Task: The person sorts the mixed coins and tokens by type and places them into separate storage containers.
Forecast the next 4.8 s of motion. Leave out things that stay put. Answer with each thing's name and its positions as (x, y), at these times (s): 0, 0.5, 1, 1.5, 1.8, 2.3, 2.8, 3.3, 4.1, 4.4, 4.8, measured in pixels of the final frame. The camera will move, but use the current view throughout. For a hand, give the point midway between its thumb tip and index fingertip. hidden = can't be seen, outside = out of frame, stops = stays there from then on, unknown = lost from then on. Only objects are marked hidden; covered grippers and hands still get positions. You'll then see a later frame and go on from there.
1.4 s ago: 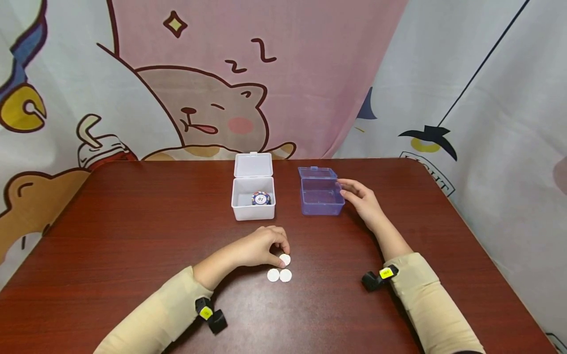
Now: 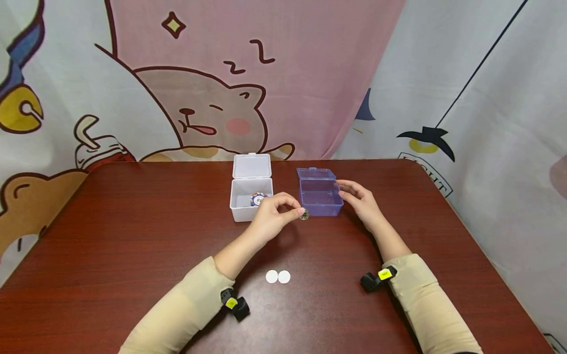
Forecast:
shiny silver coin: (305, 215) (316, 193) (315, 189) (312, 189) (311, 189) (308, 204) stops
left hand: (309, 212) (319, 191) (319, 186) (317, 186) (316, 187) (324, 186) (325, 207) (306, 241) (275, 280) stops

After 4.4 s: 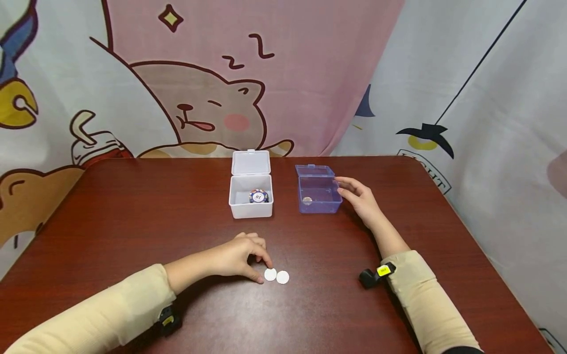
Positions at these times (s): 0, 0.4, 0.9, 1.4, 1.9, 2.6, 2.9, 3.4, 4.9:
shiny silver coin: (270, 274) (271, 274) (271, 274) (273, 270) (288, 247) (308, 218) (316, 203) (318, 188) (307, 194)
left hand: (274, 278) (275, 278) (276, 277) (278, 268) (291, 246) (311, 218) (319, 202) (321, 187) (315, 184)

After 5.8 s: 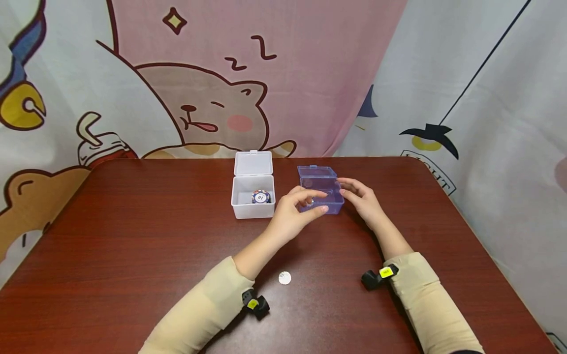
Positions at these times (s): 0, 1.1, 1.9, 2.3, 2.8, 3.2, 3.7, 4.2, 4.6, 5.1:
shiny silver coin: (284, 278) (284, 278) (284, 278) (285, 278) (284, 277) (287, 276) (301, 248) (315, 217) (321, 199) (319, 189)
left hand: (333, 203) (303, 263) (294, 281) (293, 283) (292, 280) (294, 273) (306, 245) (319, 215) (324, 196) (324, 188)

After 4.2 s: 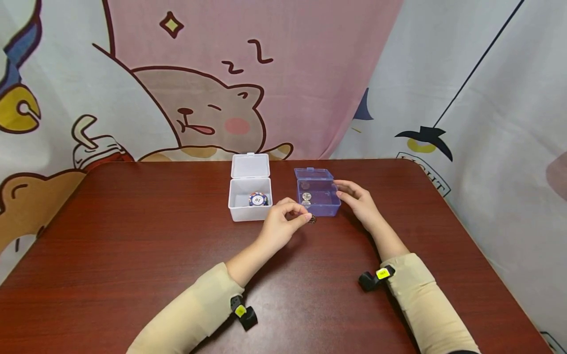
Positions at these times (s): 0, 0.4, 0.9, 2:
shiny silver coin: (312, 219) (317, 201) (316, 191) (306, 195)
left hand: (316, 216) (321, 198) (321, 190) (324, 196)

